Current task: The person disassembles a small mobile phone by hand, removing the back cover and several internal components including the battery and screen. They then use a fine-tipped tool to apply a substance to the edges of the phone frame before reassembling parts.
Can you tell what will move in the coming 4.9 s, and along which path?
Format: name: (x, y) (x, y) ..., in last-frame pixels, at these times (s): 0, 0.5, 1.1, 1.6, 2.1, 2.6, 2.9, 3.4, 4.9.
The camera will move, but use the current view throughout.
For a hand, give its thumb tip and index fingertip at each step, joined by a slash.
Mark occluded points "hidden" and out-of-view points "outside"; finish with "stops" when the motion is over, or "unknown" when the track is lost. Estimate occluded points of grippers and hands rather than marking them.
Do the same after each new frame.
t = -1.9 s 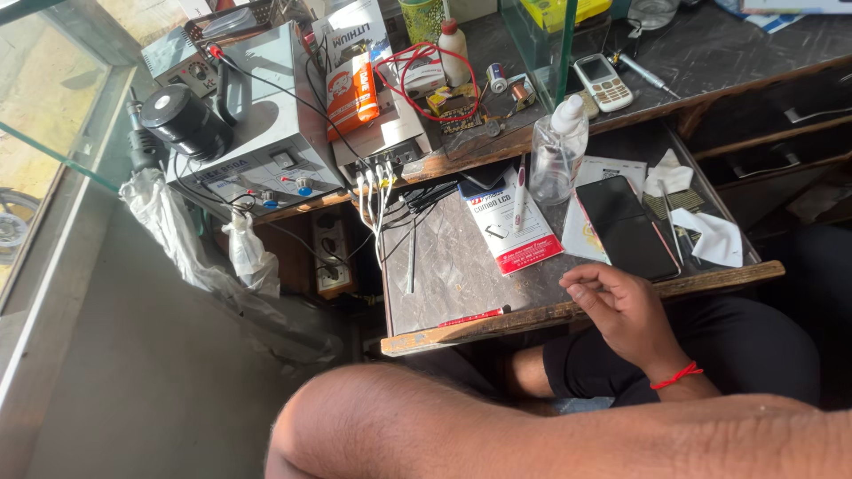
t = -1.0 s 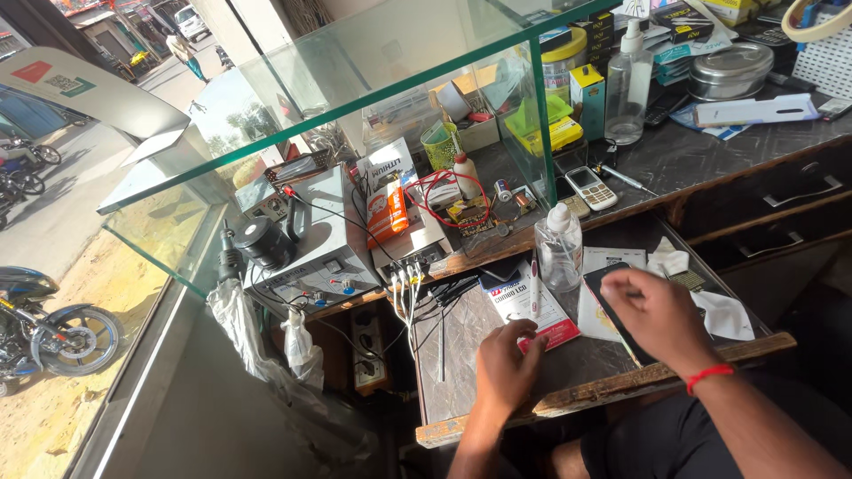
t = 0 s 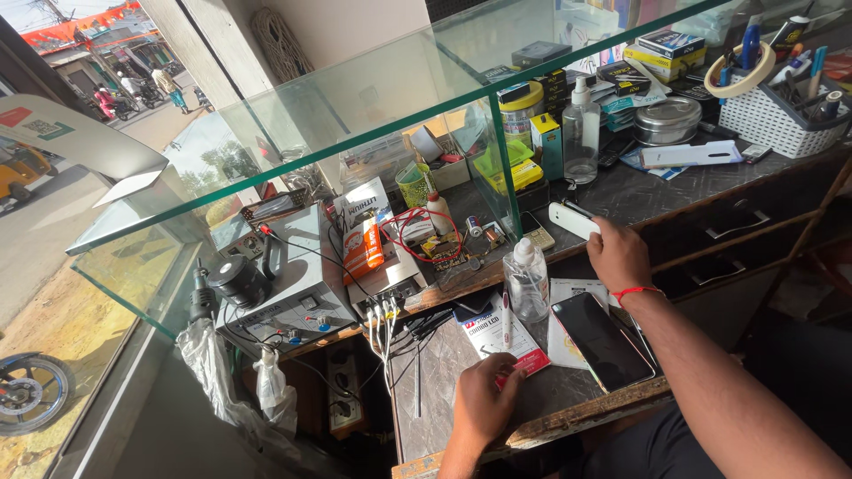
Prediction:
white keypad phone: (575, 222) (551, 312) (501, 358) (501, 359) (520, 364) (520, 365) (522, 368) (519, 367) (530, 363)
white phone back cover: (575, 222) (550, 312) hidden hidden hidden hidden hidden hidden hidden
left hand: (521, 371)/(514, 360) (521, 355)/(496, 322) (505, 369)/(469, 328) (494, 368)/(470, 331) (505, 370)/(490, 337) (516, 380)/(505, 338) (516, 379)/(505, 339) (516, 372)/(504, 339) (521, 365)/(517, 342)
right hand: (596, 232)/(598, 219) (583, 327)/(580, 305) (530, 385)/(516, 357) (524, 384)/(516, 360) (524, 380)/(520, 349) (535, 387)/(523, 357) (538, 390)/(526, 367) (535, 385)/(533, 374) (540, 386)/(525, 344)

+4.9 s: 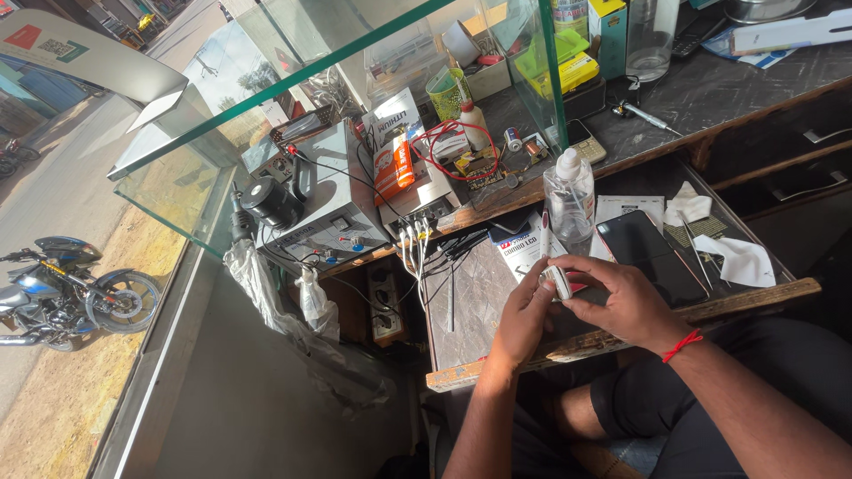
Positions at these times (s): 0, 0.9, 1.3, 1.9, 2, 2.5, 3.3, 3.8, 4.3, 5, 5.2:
white keypad phone: (559, 282) (564, 287) (567, 286) (566, 295) (567, 295) (570, 301) (539, 277) (535, 287) stops
left hand: (551, 284)/(549, 261) (557, 297)/(560, 274) (551, 296)/(543, 262) (544, 301)/(544, 264) (544, 302)/(545, 265) (549, 295)/(553, 274) (530, 287)/(528, 259) (531, 297)/(508, 253) (537, 308)/(510, 253) stops
right hand: (569, 305)/(556, 262) (574, 307)/(555, 273) (569, 300)/(556, 271) (560, 306)/(559, 279) (561, 306)/(559, 280) (569, 315)/(564, 290) (558, 331)/(548, 322) (549, 322)/(543, 285) (557, 328)/(542, 290) stops

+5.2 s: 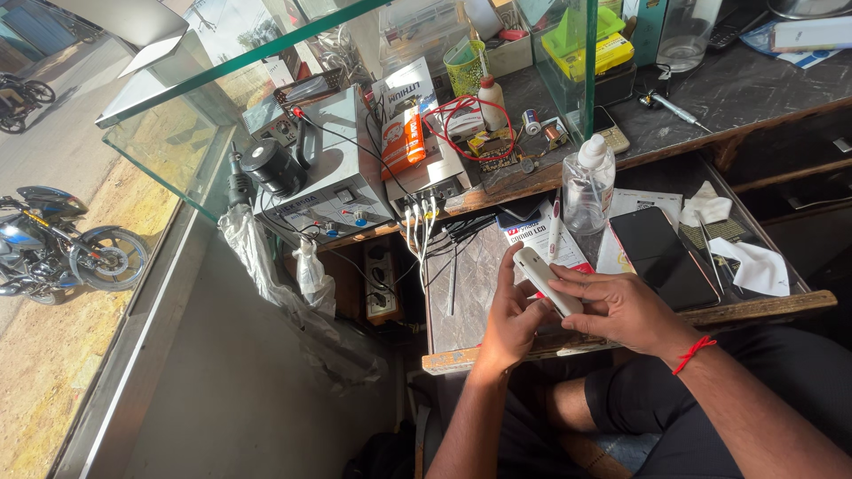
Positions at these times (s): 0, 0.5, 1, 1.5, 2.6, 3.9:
left hand: (544, 303)/(518, 243) (529, 286)/(517, 249) (521, 279)/(517, 248) (504, 275)/(514, 255) (511, 281)/(520, 256) (542, 285)/(520, 245)
right hand: (566, 323)/(549, 281) (567, 327)/(547, 286) (570, 316)/(551, 270) (570, 316)/(548, 278) (562, 297)/(545, 267) (566, 291)/(555, 259)

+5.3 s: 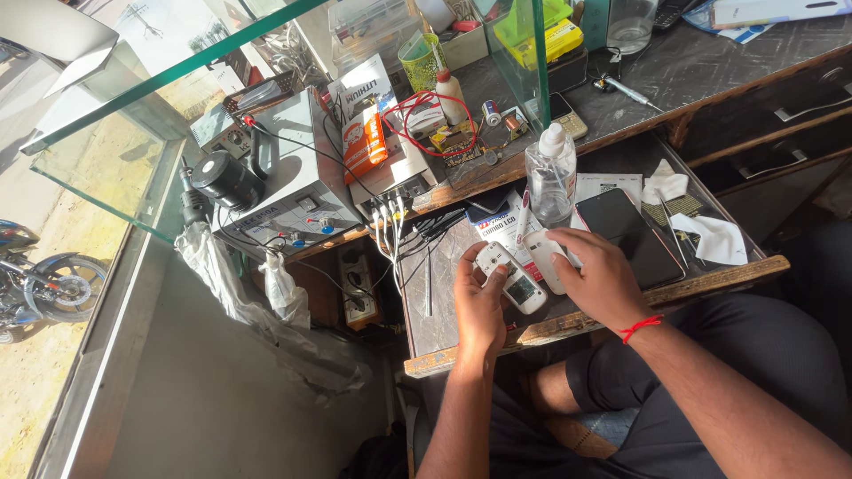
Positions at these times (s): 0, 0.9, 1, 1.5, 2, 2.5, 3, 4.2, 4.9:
white keypad phone: (511, 278) (508, 271) (509, 269) (510, 270) (527, 278) (526, 282) (526, 279) (541, 270) (565, 252)
left hand: (502, 267)/(488, 245) (512, 277)/(481, 237) (517, 277)/(485, 235) (528, 280)/(496, 239) (544, 296)/(515, 253) (540, 295)/(512, 251) (542, 290)/(512, 247) (552, 306)/(511, 243) (439, 271)/(421, 258)
right hand: (554, 259)/(548, 234) (525, 299)/(514, 266) (526, 294)/(518, 268) (531, 292)/(533, 294) (542, 276)/(530, 256) (538, 280)/(525, 260) (542, 281)/(526, 257) (554, 276)/(539, 244) (566, 238)/(553, 217)

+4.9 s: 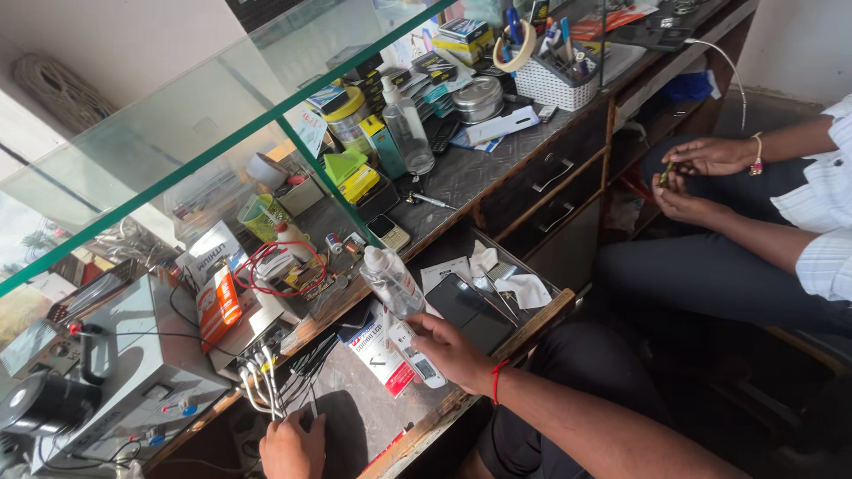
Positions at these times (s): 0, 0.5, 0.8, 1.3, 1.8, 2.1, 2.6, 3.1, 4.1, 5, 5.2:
white keypad phone: (417, 355) (397, 365) (412, 363) (404, 375) (406, 378) (407, 379) (407, 380) (409, 384) (407, 388) (404, 387) (399, 396)
thin metal pry tool: (314, 402) (327, 404) (323, 414) (312, 441) (319, 448) (318, 454) (325, 452) (311, 447) (287, 449) (315, 417) (313, 421)
left hand: (323, 418)/(301, 412) (326, 417)/(317, 407) (314, 405)/(304, 383) (356, 412)/(361, 399) (363, 414)/(365, 408) (366, 416)/(365, 408) (369, 415)/(367, 408) (363, 412)/(369, 410) (343, 419)/(353, 423) (347, 413)/(360, 413) (343, 420)/(357, 421)
right hand: (412, 343)/(398, 328) (407, 371)/(403, 348) (408, 375)/(408, 363) (409, 383)/(400, 371) (408, 387)/(400, 374) (409, 384)/(400, 373) (409, 383)/(400, 374) (414, 389)/(402, 380) (414, 391)/(400, 381) (414, 382)/(399, 372) (409, 385)/(394, 378)

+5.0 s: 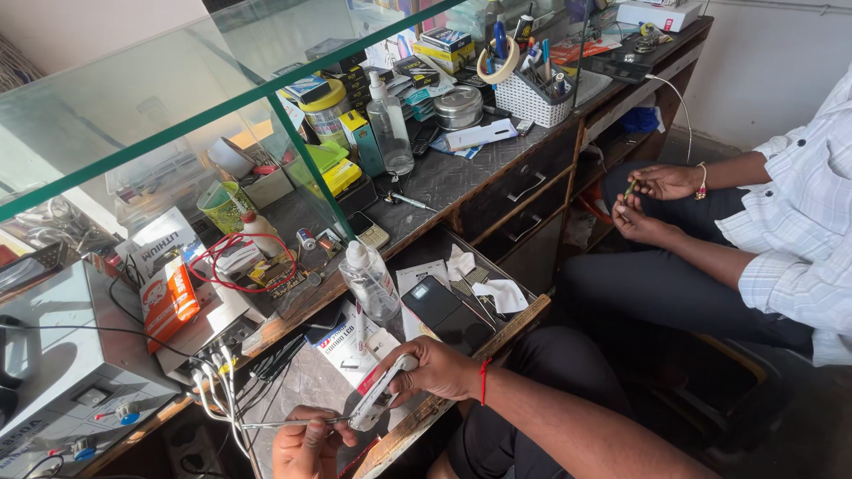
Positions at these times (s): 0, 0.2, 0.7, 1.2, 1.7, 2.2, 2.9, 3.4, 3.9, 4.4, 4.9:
white keypad phone: (382, 391) (378, 401) (378, 374) (384, 389) (386, 386) (390, 393) (389, 416) (391, 403) stops
thin metal pry tool: (286, 424) (283, 430) (329, 448) (349, 426) (290, 448) (309, 434) (327, 412) (301, 452) (318, 474) (313, 472) outside
left hand: (316, 420)/(330, 419) (311, 427)/(326, 428) (333, 413)/(329, 397) (342, 398)/(340, 375) (329, 414)/(329, 398) (342, 410)/(340, 406) (348, 419)/(346, 416) (339, 431)/(336, 431) (350, 430)/(342, 434) (347, 432)/(342, 435) (354, 436)/(342, 442)
right hand: (393, 386)/(376, 376) (389, 389)/(372, 381) (391, 362)/(375, 360) (380, 376)/(362, 395) (389, 367)/(371, 395) (387, 381)/(370, 407) (387, 405)/(383, 428) (394, 381)/(378, 417) (395, 376)/(378, 412) (397, 380)/(377, 416) (397, 384)/(378, 418)

